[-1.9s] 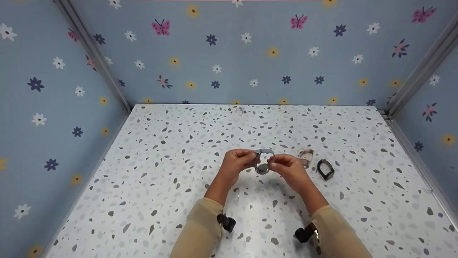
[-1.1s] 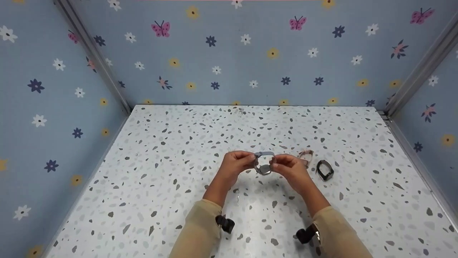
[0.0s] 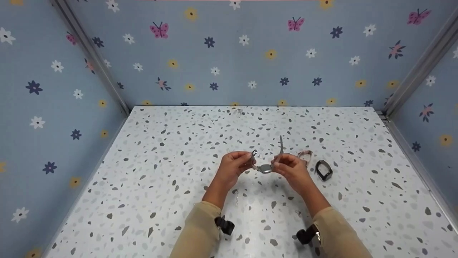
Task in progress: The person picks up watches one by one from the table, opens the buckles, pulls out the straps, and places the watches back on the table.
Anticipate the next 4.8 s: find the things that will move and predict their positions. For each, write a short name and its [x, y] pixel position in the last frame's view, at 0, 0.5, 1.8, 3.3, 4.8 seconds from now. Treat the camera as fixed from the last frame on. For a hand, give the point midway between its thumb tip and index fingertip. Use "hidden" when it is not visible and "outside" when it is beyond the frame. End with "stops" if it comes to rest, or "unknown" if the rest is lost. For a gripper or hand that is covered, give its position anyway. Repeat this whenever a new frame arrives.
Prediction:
blue-gray strap watch: [266, 168] [270, 162] [270, 153] [267, 153] [274, 152]
left hand: [247, 152] [240, 145] [237, 148] [238, 142] [247, 140]
right hand: [270, 160] [278, 153] [288, 150] [277, 164] [266, 159]

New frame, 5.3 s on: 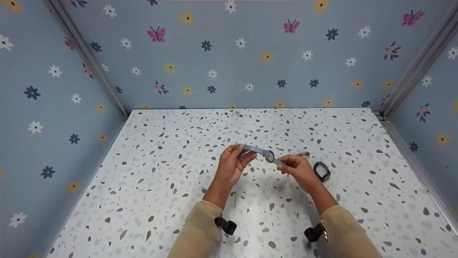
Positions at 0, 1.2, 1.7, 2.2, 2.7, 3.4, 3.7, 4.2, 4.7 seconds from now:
blue-gray strap watch: [270, 156] [247, 162] [243, 163] [234, 161] [233, 168] [237, 169] stops
left hand: [237, 143] [221, 158] [216, 162] [213, 159] [205, 162] [203, 163] [202, 164] [207, 164] [217, 167]
right hand: [272, 161] [251, 158] [244, 158] [234, 156] [236, 162] [245, 171] [248, 172] [257, 168] [270, 168]

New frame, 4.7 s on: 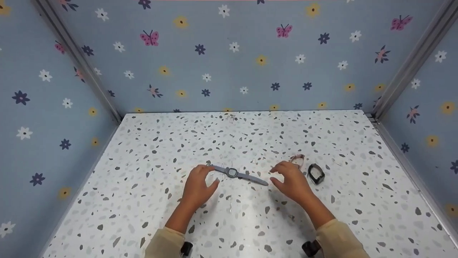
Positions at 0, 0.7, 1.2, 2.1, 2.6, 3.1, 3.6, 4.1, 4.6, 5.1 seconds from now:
black strap watch: [316, 173] [316, 173] [315, 172] [315, 174] [314, 173] [304, 173] [295, 175] [282, 175] [278, 176] [275, 177]
left hand: [212, 171] [233, 173] [252, 172] [270, 170] [272, 169] [276, 170] [276, 173] [273, 173] [269, 174] [265, 174]
right hand: [265, 172] [290, 170] [307, 170] [317, 163] [313, 165] [303, 164] [295, 167] [284, 168] [280, 170] [274, 173]

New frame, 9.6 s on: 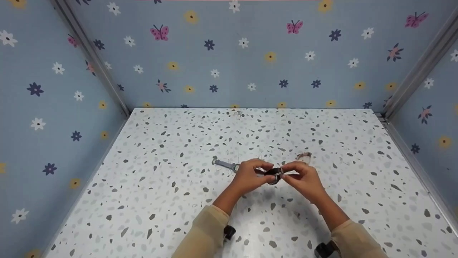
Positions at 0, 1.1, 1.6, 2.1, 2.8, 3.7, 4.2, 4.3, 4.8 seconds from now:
black strap watch: [273, 175] [273, 178] [271, 179] [271, 179] [268, 177] [270, 182] stops
left hand: [268, 169] [266, 175] [266, 175] [265, 175] [261, 173] [266, 178] stops
right hand: [277, 169] [275, 171] [275, 173] [274, 173] [277, 168] [277, 177] stops

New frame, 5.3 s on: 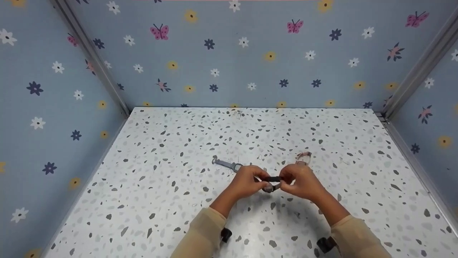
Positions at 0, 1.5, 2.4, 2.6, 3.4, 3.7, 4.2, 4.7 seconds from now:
right hand: [276, 177] [277, 170] [275, 172] [272, 173] [278, 170] [276, 168] [270, 172] [280, 165]

